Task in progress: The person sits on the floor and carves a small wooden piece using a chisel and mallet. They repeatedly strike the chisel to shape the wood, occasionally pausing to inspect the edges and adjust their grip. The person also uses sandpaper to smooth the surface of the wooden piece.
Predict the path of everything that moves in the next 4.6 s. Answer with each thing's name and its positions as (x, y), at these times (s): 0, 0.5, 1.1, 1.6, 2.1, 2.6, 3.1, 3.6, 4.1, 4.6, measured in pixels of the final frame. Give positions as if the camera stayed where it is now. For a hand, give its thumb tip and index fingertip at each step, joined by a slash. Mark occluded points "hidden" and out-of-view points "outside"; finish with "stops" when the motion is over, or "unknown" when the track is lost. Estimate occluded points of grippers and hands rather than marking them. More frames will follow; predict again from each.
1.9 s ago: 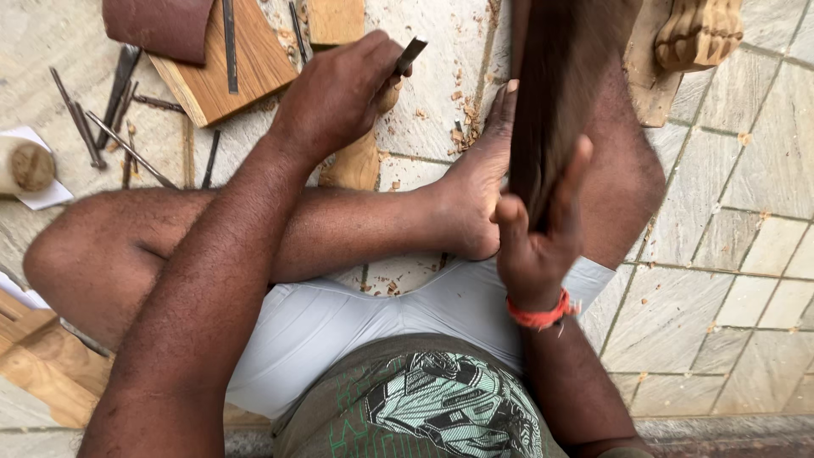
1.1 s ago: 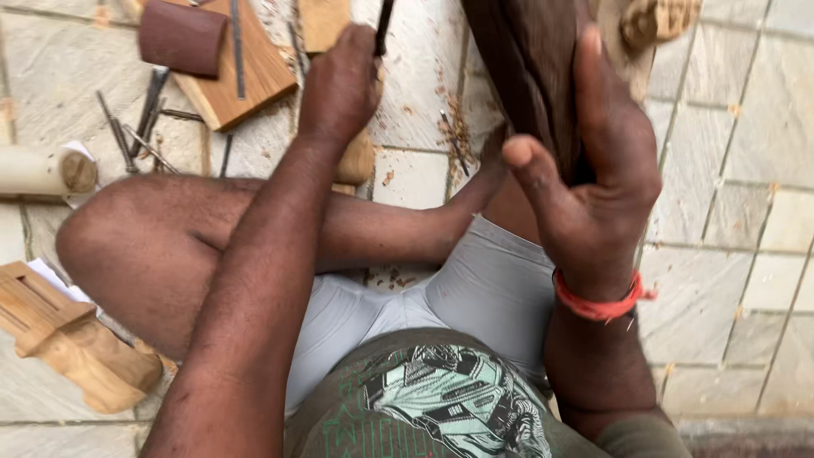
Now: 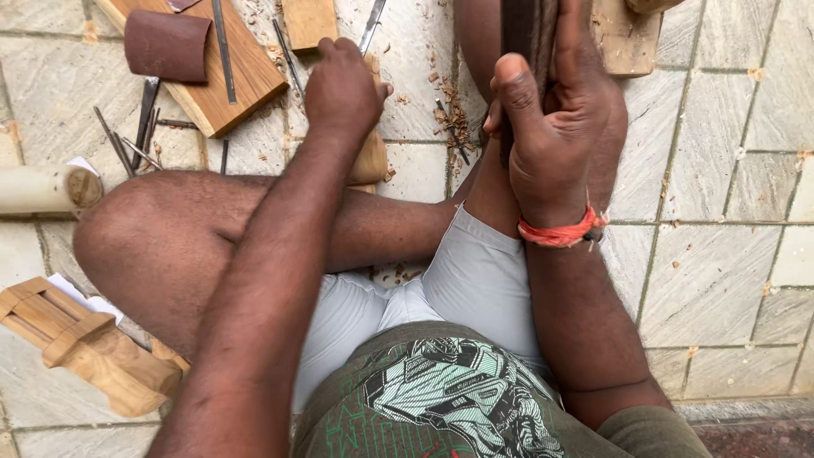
dark wooden mallet stick: (528, 38) (542, 21) (548, 33) (451, 32) (465, 45) (464, 51) (466, 68) (460, 80) (456, 46) outside
dark steel chisel: (368, 38) (343, 31) (367, 39) (372, 43) (355, 26) (307, 93) (307, 93) (307, 93) hidden hidden
long flat grey chisel: (224, 51) (224, 51) (224, 51) (224, 51) (224, 51) (214, 23) (216, 25) (242, 17) (343, 3) (351, 16)
left hand: (391, 89)/(337, 52) (355, 44)/(359, 33) (380, 49)/(370, 41) (382, 47)/(360, 46) (366, 35)/(356, 28) (275, 89)/(275, 83) (215, 46)/(200, 53) (264, 31)/(258, 42) (370, 30)/(356, 8) (380, 39)/(366, 16)
right hand: (501, 63)/outside (514, 101)/(581, 32) (524, 98)/(588, 33) (446, 138)/(492, 28) (464, 124)/(509, 32) (462, 124)/(491, 67) (470, 123)/(487, 73) (459, 133)/(479, 85) (466, 106)/(490, 65) (494, 24)/outside

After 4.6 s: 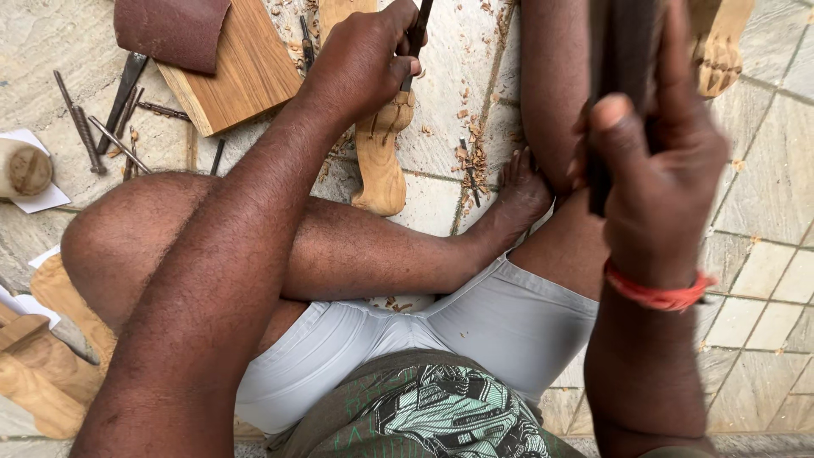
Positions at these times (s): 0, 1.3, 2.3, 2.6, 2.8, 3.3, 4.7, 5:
dark wooden mallet stick: (623, 64) (592, 14) (588, 42) (622, 32) (533, 23) (563, 4) (602, 33) (544, 82)
long flat grey chisel: (415, 41) (411, 37) (388, 25) (395, 30) (394, 29) (391, 31) (402, 46) (405, 44)
left hand: (420, 62)/(412, 37) (417, 68)/(410, 48) (406, 53)/(404, 34) (409, 54)/(403, 36) (409, 52)/(404, 34) (405, 58)/(397, 35) (409, 81)/(408, 68) (415, 54)/(406, 43)
right hand: (602, 108)/(665, 27) (571, 52)/(587, 8) (579, 88)/(625, 5) (598, 73)/outside (545, 63)/outside (542, 47)/(563, 3) (589, 58)/outside (548, 143)/(578, 82)

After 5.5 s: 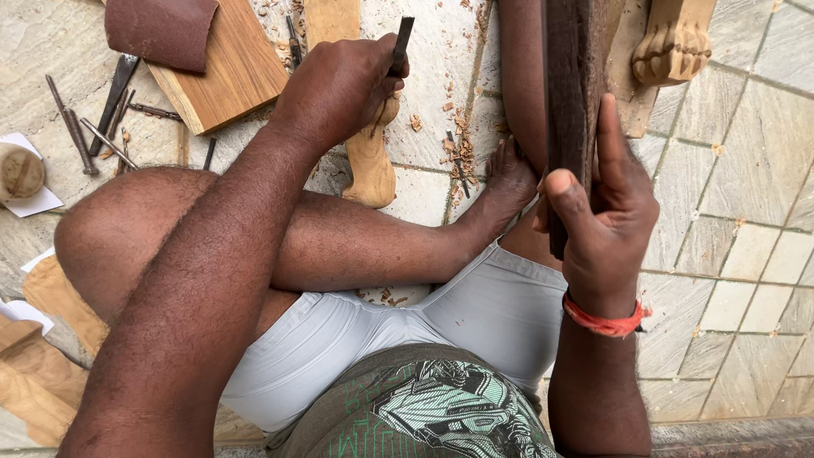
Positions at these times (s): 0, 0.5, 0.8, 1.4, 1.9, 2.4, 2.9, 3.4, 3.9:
dark wooden mallet stick: (572, 95) (450, 80) (731, 133) (541, 84) (550, 86) (525, 74) (507, 89) (494, 104) (493, 108)
long flat grey chisel: (394, 66) (398, 78) (401, 85) (365, 9) (392, 43) outside outside (256, 62) (237, 130)
left hand: (401, 81)/(396, 66) (407, 88)/(403, 79) (406, 91)/(393, 91) (390, 19)/(384, 23) (398, 63)/(392, 45) (354, 5)/(345, 5) (325, 13)/outside (281, 109)/(254, 105) (300, 96)/(282, 82)
right hand: (554, 177)/(604, 111) (474, 196)/(533, 127) (511, 237)/(586, 191) (510, 223)/(572, 165) (512, 230)/(593, 173) (500, 202)/(557, 142) (494, 168)/(519, 117) (486, 164)/(500, 118) (487, 166)/(499, 120)

